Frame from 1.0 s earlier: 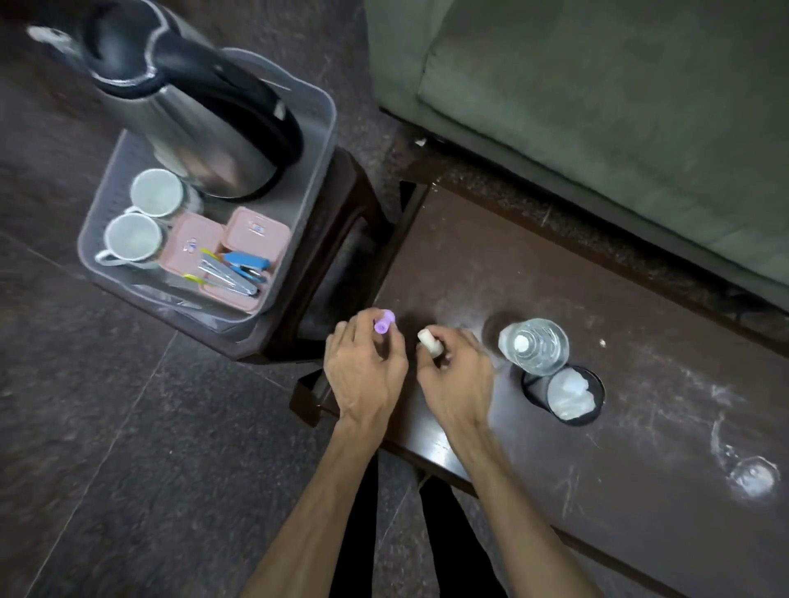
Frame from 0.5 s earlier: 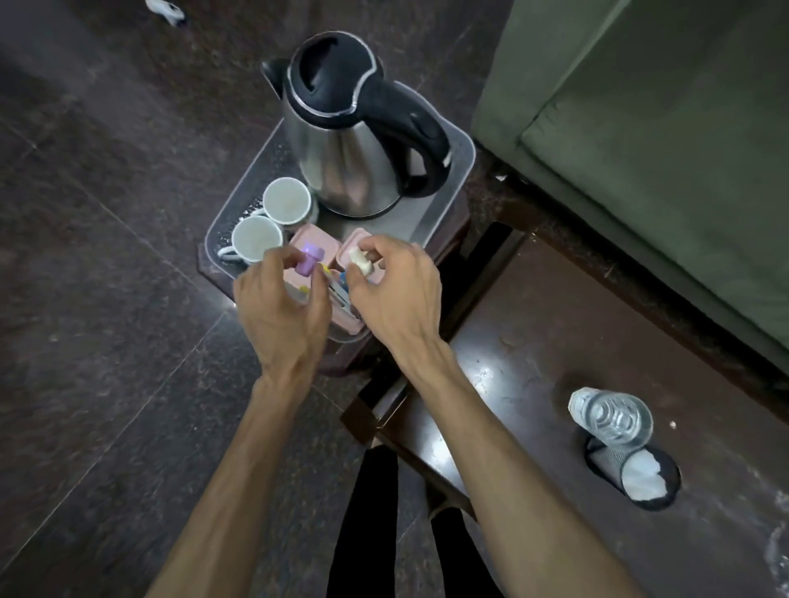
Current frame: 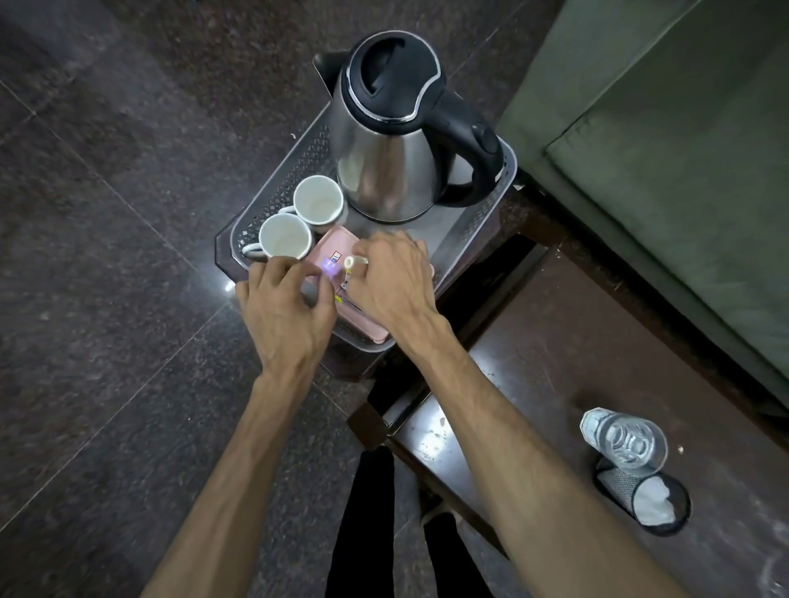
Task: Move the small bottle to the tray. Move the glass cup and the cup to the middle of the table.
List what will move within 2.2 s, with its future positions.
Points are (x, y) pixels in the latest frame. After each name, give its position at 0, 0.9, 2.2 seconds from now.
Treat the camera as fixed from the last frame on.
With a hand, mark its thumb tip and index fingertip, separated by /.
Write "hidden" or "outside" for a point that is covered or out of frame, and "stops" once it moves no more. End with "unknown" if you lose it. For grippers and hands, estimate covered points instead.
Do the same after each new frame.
clear glass cup: (625, 439) (625, 439) (605, 430)
black mesh cup with white paper: (646, 497) (646, 497) (668, 478)
left hand: (322, 279)/(317, 276) (463, 350)/(466, 344) (606, 463)/(614, 402)
right hand: (349, 263)/(356, 254) (500, 352)/(489, 340) (635, 490)/(705, 460)

